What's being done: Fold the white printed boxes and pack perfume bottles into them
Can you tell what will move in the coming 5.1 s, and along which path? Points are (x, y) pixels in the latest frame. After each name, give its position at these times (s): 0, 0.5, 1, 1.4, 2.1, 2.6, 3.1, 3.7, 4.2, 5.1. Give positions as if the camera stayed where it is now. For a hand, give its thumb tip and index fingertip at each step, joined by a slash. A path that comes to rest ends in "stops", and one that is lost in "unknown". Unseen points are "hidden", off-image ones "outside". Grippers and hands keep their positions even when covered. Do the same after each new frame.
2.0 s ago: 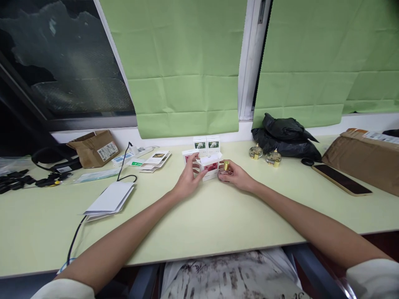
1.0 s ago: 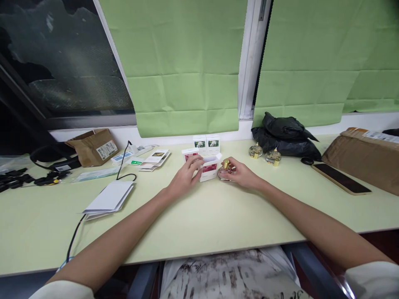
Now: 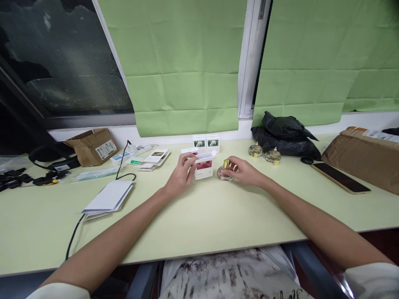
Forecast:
white box with red flower print: (204, 167) (210, 169) (215, 175) (216, 176) (217, 181) stops
round pink perfume bottle with gold cap: (224, 171) (233, 157) (220, 162) (219, 164) (216, 169) (215, 171) (214, 172) (217, 172) hidden hidden
left hand: (196, 167)/(200, 159) (197, 174)/(207, 168) (201, 178)/(213, 174) (201, 178)/(213, 174) (211, 181)/(211, 166) (210, 181)/(212, 169) (210, 180)/(212, 169) (211, 180)/(208, 167) (211, 181)/(206, 169) (211, 179)/(212, 169)
right hand: (224, 171)/(226, 169) (235, 153)/(238, 154) (228, 160)/(226, 157) (226, 164)/(224, 161) (223, 170)/(220, 155) (222, 170)/(214, 160) (222, 171)/(213, 168) (225, 166)/(221, 165) (231, 168)/(231, 170) (226, 172)/(222, 171)

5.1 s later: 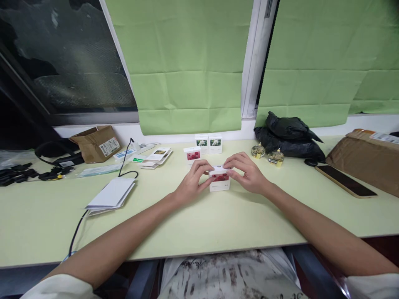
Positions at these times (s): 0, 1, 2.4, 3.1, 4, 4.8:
white box with red flower print: (219, 179) (219, 179) (220, 180) (220, 178) (217, 188) (217, 184)
left hand: (213, 179)/(214, 169) (212, 179)/(217, 169) (212, 179)/(216, 171) (217, 184)/(213, 167) (224, 198)/(222, 176) (224, 200)/(220, 173)

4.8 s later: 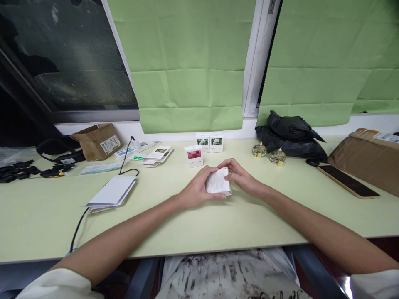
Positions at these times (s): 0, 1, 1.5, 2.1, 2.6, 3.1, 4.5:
white box with red flower print: (218, 183) (219, 177) (217, 176) (217, 175) (227, 163) stops
white box with red flower print: (194, 156) (194, 156) (194, 156) (194, 156) (194, 156) (201, 159) (208, 162)
left hand: (225, 199)/(221, 172) (212, 175)/(217, 165) (211, 174)/(215, 165) (209, 172)/(209, 160) (190, 160)/(185, 153) (194, 162)/(194, 156) (200, 166)/(200, 160)
right hand: (226, 177)/(222, 168) (226, 168)/(224, 163) (224, 172)/(225, 168) (224, 174)/(223, 163) (232, 163)/(234, 149) (230, 165)/(230, 155) (230, 165)/(229, 157)

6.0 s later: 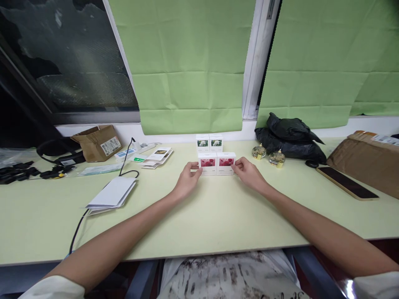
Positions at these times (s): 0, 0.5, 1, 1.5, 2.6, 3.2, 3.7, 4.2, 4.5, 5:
white box with red flower print: (226, 164) (226, 164) (222, 161) (219, 154) (216, 149) stops
white box with red flower print: (208, 164) (208, 164) (205, 161) (203, 155) (202, 149) stops
left hand: (202, 168)/(200, 165) (202, 170)/(200, 165) (200, 169)/(198, 162) (198, 164)/(198, 155) (201, 161)/(200, 149) (203, 162)/(197, 149) (201, 161)/(198, 150) (202, 166)/(203, 167) stops
right hand: (232, 166)/(235, 167) (233, 166)/(235, 167) (230, 166)/(230, 165) (226, 163)/(225, 156) (220, 164)/(223, 151) (220, 166)/(222, 150) (221, 166)/(220, 154) (223, 167)/(221, 165) stops

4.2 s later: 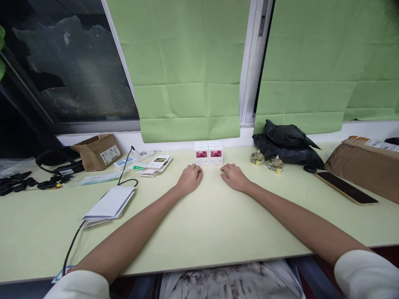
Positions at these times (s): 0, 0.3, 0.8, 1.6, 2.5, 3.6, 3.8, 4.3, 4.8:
white box with yellow flower print: (157, 164) (157, 164) (157, 164) (157, 164) (157, 164) (157, 162) (158, 162) (169, 147) (209, 171)
left hand: (202, 173)/(202, 174) (202, 174)/(202, 175) (202, 178)/(203, 176) (201, 178)/(203, 176) (200, 182)/(199, 176) (164, 165)/(152, 166) (164, 165)/(151, 165) (170, 155)/(158, 146) (205, 179)/(202, 165)

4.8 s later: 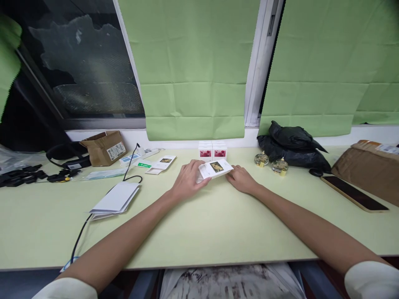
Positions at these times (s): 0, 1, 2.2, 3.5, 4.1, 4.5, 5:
white box with yellow flower print: (214, 170) (217, 185) (220, 186) (220, 186) (218, 182) (214, 183) (215, 183)
left hand: (209, 178)/(206, 164) (203, 189)/(217, 183) (209, 196)/(218, 181) (210, 197)/(219, 182) (213, 198)/(217, 175) (210, 193)/(215, 176) (209, 190)/(217, 177)
right hand: (228, 175)/(226, 173) (228, 175)/(225, 172) (229, 180)/(225, 174) (230, 179)/(226, 174) (229, 188)/(226, 173) (225, 193)/(220, 180) (225, 189)/(221, 179)

